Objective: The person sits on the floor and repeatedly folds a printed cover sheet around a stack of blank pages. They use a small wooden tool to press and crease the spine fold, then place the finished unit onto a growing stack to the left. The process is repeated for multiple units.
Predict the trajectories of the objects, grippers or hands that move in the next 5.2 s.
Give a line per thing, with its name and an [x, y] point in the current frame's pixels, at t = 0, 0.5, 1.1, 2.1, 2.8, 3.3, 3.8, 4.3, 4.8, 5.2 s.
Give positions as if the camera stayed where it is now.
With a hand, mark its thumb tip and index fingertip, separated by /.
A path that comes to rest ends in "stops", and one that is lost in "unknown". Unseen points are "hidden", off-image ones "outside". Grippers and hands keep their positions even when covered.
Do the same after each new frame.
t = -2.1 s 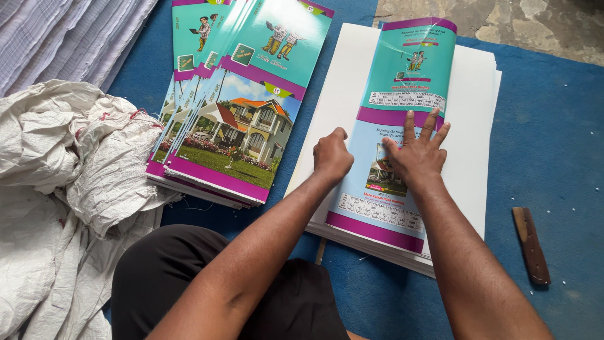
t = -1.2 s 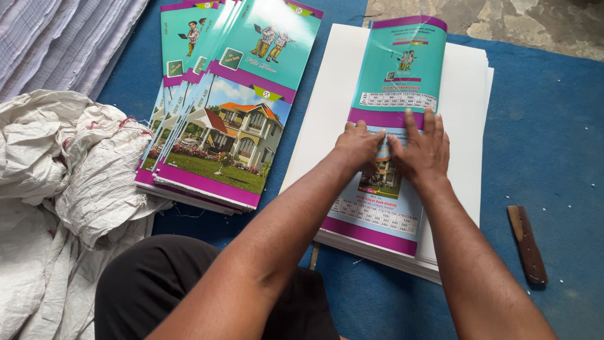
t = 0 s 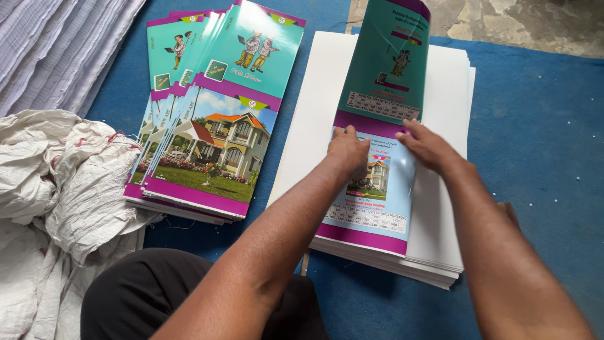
small brown wooden creasing tool: [510, 215] [510, 215] [524, 239] [432, 165] [419, 107] [416, 83] [419, 55] [420, 39] [425, 28] [426, 39]
right hand: [396, 133]/[404, 118] [478, 178]/[485, 169] [499, 227]/[515, 214] [424, 169]/[415, 150] [423, 124]/[416, 109] [425, 107]/[420, 91] [426, 83]/[429, 67] [427, 68]/[435, 55] [430, 55]/[440, 43] [426, 69]/[432, 53]

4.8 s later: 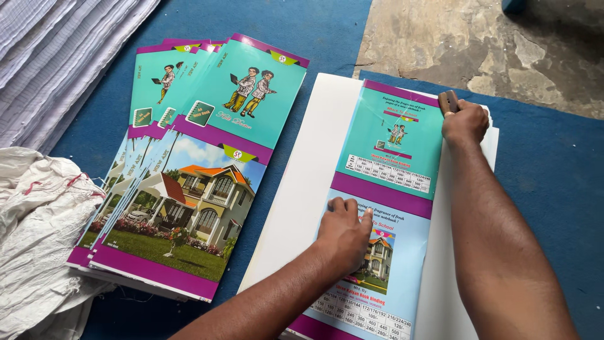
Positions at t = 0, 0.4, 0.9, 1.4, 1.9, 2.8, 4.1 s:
small brown wooden creasing tool: [450, 104] [446, 123] [438, 152] [434, 183] [426, 211] [428, 224] [429, 297]
left hand: [356, 244]/[365, 207] [354, 246]/[366, 208] [353, 248]/[369, 209] [357, 241]/[372, 207] [360, 240]/[370, 205] [387, 277]/[371, 208] [390, 274]/[375, 207]
right hand: [448, 113]/[459, 100] [443, 130]/[450, 113] [435, 160]/[441, 141] [433, 190]/[436, 170] [427, 216]/[427, 194] [428, 228]/[429, 204] [431, 296]/[423, 271]

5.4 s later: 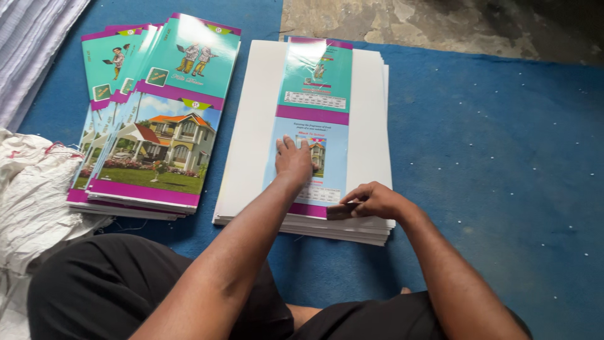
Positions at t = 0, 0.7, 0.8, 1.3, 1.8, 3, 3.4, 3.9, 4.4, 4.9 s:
teal and purple printed cover sheet: [312, 120] [313, 122] [313, 123] [306, 121] [300, 102] [184, 100] [184, 106] [188, 106] [187, 109] [174, 104]
small brown wooden creasing tool: [346, 211] [424, 200] [422, 190] [430, 213] stops
left hand: [317, 166]/[303, 138] [351, 191]/[318, 152] [349, 191]/[317, 152] [333, 179]/[329, 181] [302, 147]/[299, 142] [117, 123]/[124, 105] [123, 143]/[111, 125] [161, 157]/[115, 147] [157, 161]/[113, 155] [138, 153]/[107, 155]
right hand: [355, 217]/[342, 203] [414, 191]/[418, 186] [409, 183]/[422, 191] [369, 183]/[388, 175] [372, 183]/[390, 177] [377, 186]/[390, 180] [376, 187]/[390, 180] [377, 187]/[391, 180] [379, 186]/[393, 179] [380, 186]/[396, 177]

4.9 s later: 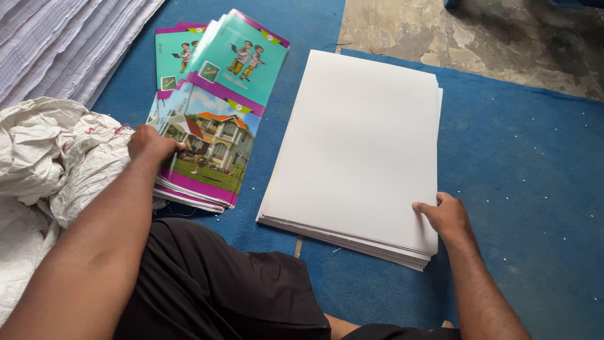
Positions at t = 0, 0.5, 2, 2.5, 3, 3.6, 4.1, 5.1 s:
teal and purple printed cover sheet: [359, 144] [359, 144] [380, 154] [391, 155] [381, 148] [384, 134] [378, 124] [365, 123]
left hand: [184, 144]/[156, 143] [182, 144]/[142, 120] [293, 164]/[288, 151] [310, 175]/[303, 158] [318, 176]/[311, 159] [317, 170]/[318, 152] [338, 147]/[332, 155] [329, 157]/[322, 162]
right hand: [415, 206]/[432, 199] [414, 207]/[433, 203] [449, 197]/[464, 182] [468, 170]/[470, 163] [415, 158]/[433, 139] [374, 169]/[379, 140] [346, 173]/[350, 149] [363, 145]/[395, 123]

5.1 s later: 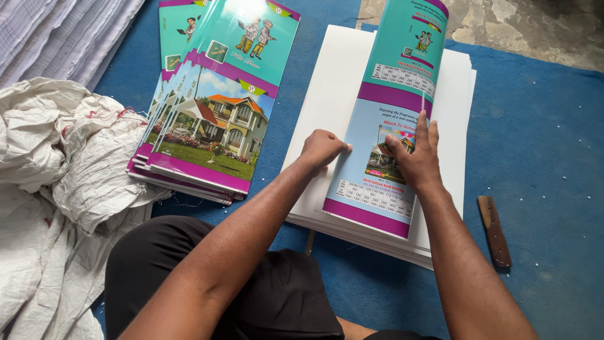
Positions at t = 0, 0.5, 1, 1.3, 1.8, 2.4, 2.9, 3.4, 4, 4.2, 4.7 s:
teal and purple printed cover sheet: [391, 111] [385, 113] [386, 116] [385, 116] [385, 118] [379, 114] [379, 111] [380, 114] [382, 115] stops
small brown wooden creasing tool: [494, 232] [494, 232] [494, 232] [494, 232] [494, 232] [494, 232] [494, 232] [494, 232] [494, 232] [486, 220] [450, 156]
left hand: [349, 149]/[341, 153] [340, 150]/[327, 133] [328, 145]/[327, 134] [328, 146]/[328, 132] [341, 149]/[347, 143] [354, 168]/[370, 119] [354, 166]/[368, 126] [353, 168]/[368, 126] [353, 171]/[369, 129] stops
right hand: [389, 136]/[425, 112] [376, 138]/[412, 112] [373, 141]/[410, 113] [372, 142]/[409, 114] [371, 145]/[407, 116] [367, 143]/[398, 98] [370, 143]/[393, 106] [404, 129]/[411, 122] [484, 199]/[507, 187] [483, 221]/[502, 213] [456, 164]/[452, 141]

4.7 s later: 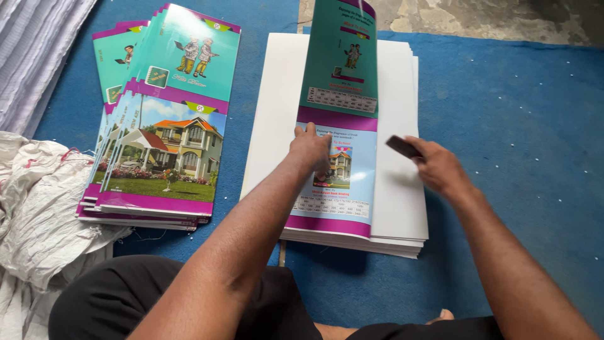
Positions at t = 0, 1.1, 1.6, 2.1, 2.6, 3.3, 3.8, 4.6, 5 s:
small brown wooden creasing tool: [408, 150] [365, 103] [363, 76] [370, 49] [373, 38] [367, 75] [368, 109] [368, 180] [372, 214]
left hand: [317, 178]/[329, 136] [318, 172]/[328, 136] [324, 163]/[326, 131] [322, 168]/[325, 129] [317, 165]/[323, 126] [317, 164]/[324, 127] [317, 171]/[326, 128] [320, 176]/[323, 130] [320, 170]/[324, 133]
right hand: [413, 157]/[407, 136] [380, 117]/[365, 100] [376, 91]/[366, 73] [378, 63]/[378, 45] [380, 53]/[385, 36] [373, 91]/[368, 74] [375, 122]/[367, 104] [372, 187]/[359, 175] [378, 215]/[362, 206]

